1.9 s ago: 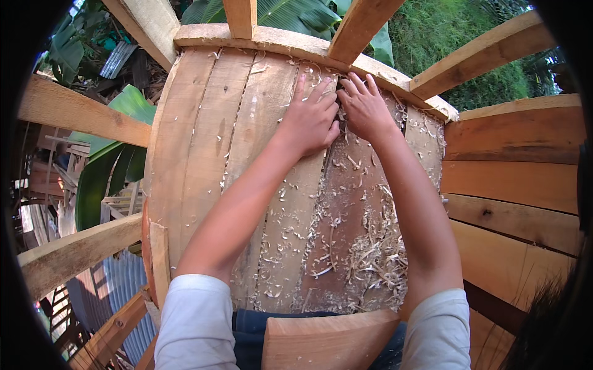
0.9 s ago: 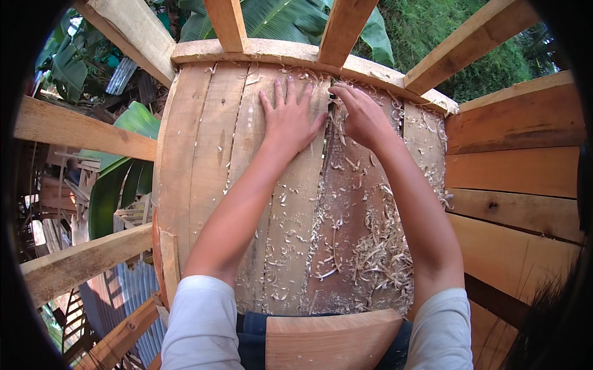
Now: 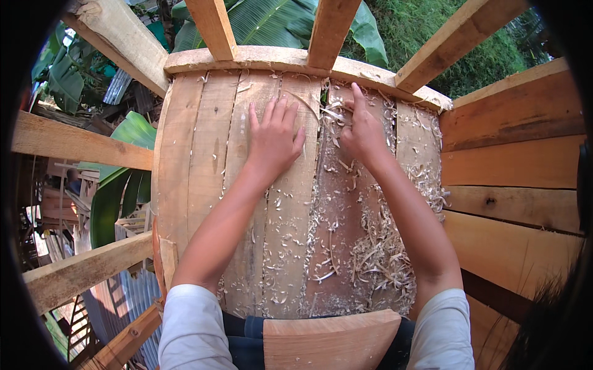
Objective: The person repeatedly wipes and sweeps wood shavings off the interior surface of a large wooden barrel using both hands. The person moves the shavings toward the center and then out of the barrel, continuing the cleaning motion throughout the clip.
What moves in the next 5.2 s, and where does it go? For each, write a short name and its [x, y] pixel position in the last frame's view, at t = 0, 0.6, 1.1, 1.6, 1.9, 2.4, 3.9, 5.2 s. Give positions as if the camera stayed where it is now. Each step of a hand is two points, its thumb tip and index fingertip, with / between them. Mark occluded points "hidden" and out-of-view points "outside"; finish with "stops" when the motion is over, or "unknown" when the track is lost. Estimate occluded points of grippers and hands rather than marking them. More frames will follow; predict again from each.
short wooden board: [328, 341] [328, 341] [328, 341] [328, 341] [328, 341] [328, 341] outside [317, 367]
curly wood shavings: [335, 113] [332, 120] [340, 117] [331, 103] [324, 90] [326, 94] [365, 175] [328, 86]
left hand: [303, 128]/[300, 102] [324, 120]/[321, 100] [326, 125]/[330, 111] [320, 114]/[319, 109] [317, 101]/[313, 98] [311, 107]/[313, 99] [273, 326]/[257, 284] [330, 294]/[313, 267]
right hand: [349, 126]/[352, 82] [348, 146]/[348, 104] [349, 182]/[360, 154] [345, 181]/[357, 152] [345, 181]/[356, 153] [343, 181]/[354, 153] outside/[363, 368] [337, 86]/[342, 89]

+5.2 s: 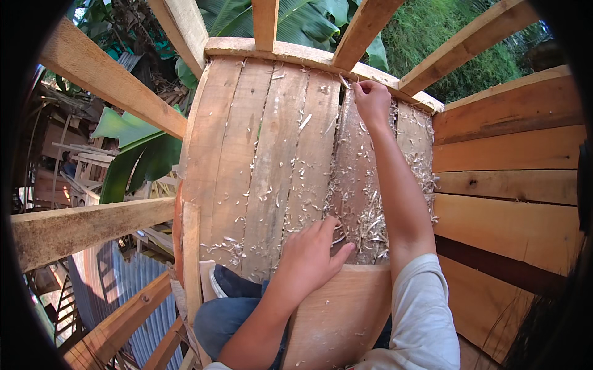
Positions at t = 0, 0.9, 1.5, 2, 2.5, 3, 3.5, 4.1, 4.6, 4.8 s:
curly wood shavings: [348, 84] [343, 89] [341, 92] [343, 89] [314, 113] [336, 104] [344, 88] [398, 212] [392, 220] [386, 228]
right hand: [352, 86]/[355, 89] [344, 103]/[345, 101] [337, 108]/[339, 99] [330, 107]/[342, 87] [306, 124]/[299, 106] [333, 107]/[335, 106] [346, 94]/[348, 86] [412, 196]/[417, 183] [368, 194]/[388, 169] [355, 236]/[361, 205]

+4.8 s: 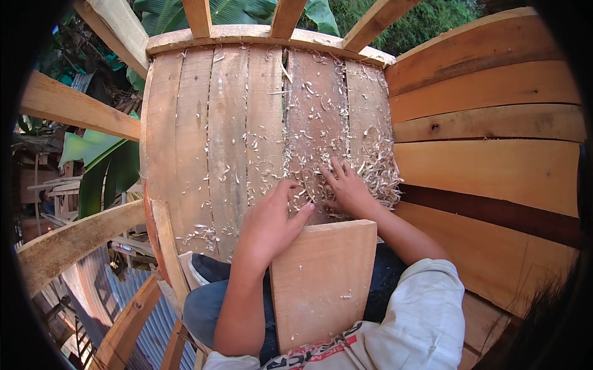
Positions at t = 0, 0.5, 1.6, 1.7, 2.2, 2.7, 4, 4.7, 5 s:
curly wood shavings: [350, 183] [333, 149] [288, 65] [285, 64] [287, 65] [289, 62] [295, 67] [295, 68] [291, 72]
right hand: [325, 198]/[324, 166] [325, 151]/[326, 143] [291, 61]/[289, 56] [291, 60]/[291, 56] [294, 68]/[294, 67] [294, 63]/[289, 58] [297, 76]/[292, 68] [299, 69]/[297, 61] [290, 76]/[293, 67]

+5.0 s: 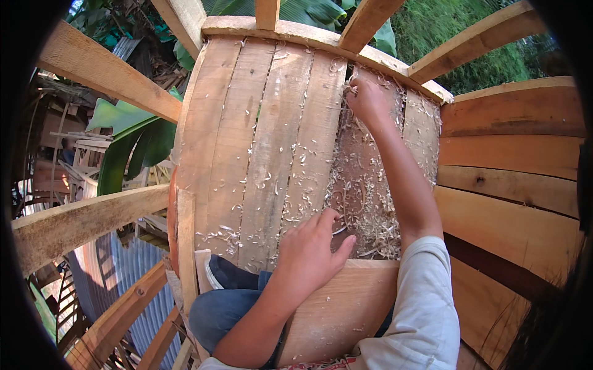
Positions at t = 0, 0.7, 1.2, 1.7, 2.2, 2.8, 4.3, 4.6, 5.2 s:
curly wood shavings: [352, 89] [351, 69] [353, 89] [356, 105] [356, 105] [353, 182] [335, 76] [336, 76] [338, 80]
left hand: [350, 238]/[334, 216] [350, 238]/[335, 217] [350, 239]/[334, 217] [351, 240]/[335, 217] [331, 219]/[318, 202] [334, 201]/[359, 186] [337, 95]/[339, 76] [339, 83]/[340, 70] [340, 96]/[338, 78]
right hand: [351, 93]/[355, 85] [353, 72]/[355, 62] [358, 92]/[352, 81] [372, 113]/[367, 88] [378, 203]/[389, 178] [374, 197]/[382, 176] unknown

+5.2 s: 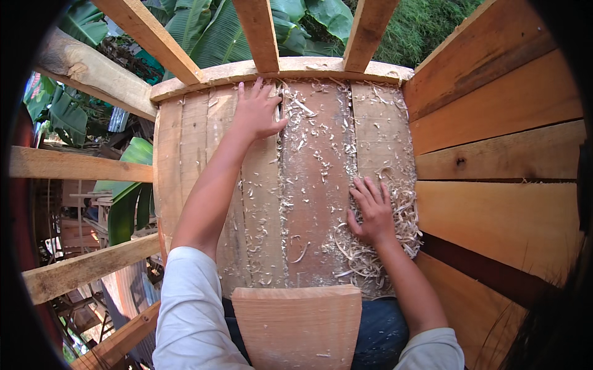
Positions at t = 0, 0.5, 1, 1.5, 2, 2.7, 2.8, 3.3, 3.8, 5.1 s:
curly wood shavings: [287, 100] [281, 95] [281, 87] [270, 93] [270, 94] [280, 96] [281, 96] [316, 132] [307, 91] [282, 92]
left hand: [283, 118]/[276, 101] [275, 104]/[272, 100] [279, 97]/[285, 81] [283, 113]/[282, 105] [277, 105]/[276, 88] [301, 123]/[303, 99] [302, 125]/[304, 99] [328, 142]/[333, 114] [326, 113]/[325, 89] [297, 103]/[281, 83]

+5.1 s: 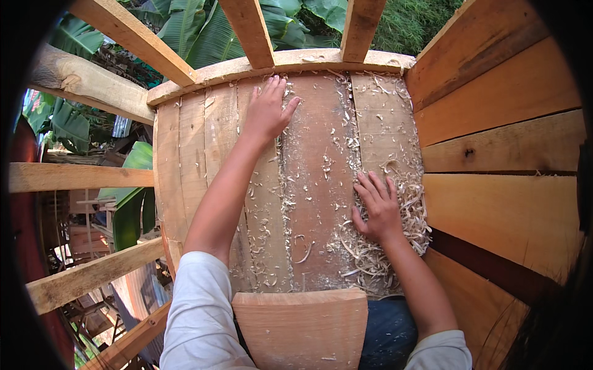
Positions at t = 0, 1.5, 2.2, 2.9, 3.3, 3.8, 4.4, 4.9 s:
curly wood shavings: [280, 87] [275, 130] [282, 201] [274, 138] [274, 106] [284, 101] [379, 84] [346, 87]
left hand: [295, 98]/[277, 78] [276, 136]/[275, 127] [291, 222]/[309, 203] [274, 150]/[275, 147] [275, 113]/[274, 107] [285, 119]/[279, 92] [257, 137]/[248, 115] unknown

